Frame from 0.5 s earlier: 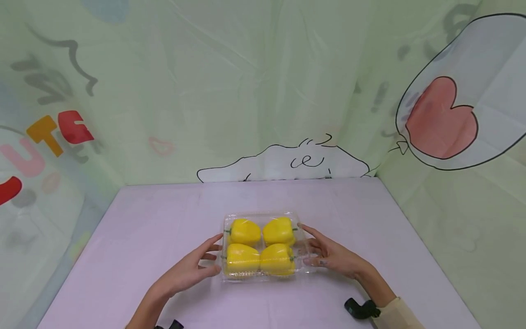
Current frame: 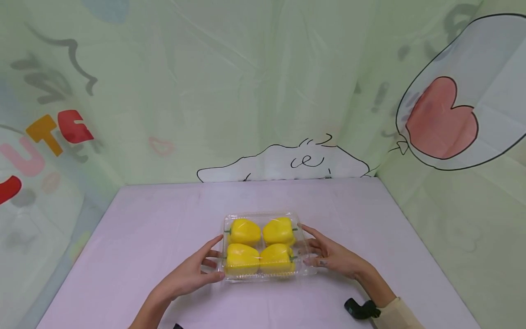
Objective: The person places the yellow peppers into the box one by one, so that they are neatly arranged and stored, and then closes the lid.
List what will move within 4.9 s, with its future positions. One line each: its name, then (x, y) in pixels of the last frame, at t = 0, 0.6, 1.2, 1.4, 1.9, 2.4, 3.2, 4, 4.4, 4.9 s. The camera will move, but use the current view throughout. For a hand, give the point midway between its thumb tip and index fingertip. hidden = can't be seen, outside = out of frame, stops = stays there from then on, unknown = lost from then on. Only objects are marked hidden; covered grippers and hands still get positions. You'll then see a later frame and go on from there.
left hand: (237, 253) (236, 256) (235, 277) (234, 278) (231, 280) (235, 280) (235, 276) stops
right hand: (313, 241) (315, 241) (314, 240) (315, 243) (319, 268) (318, 275) stops

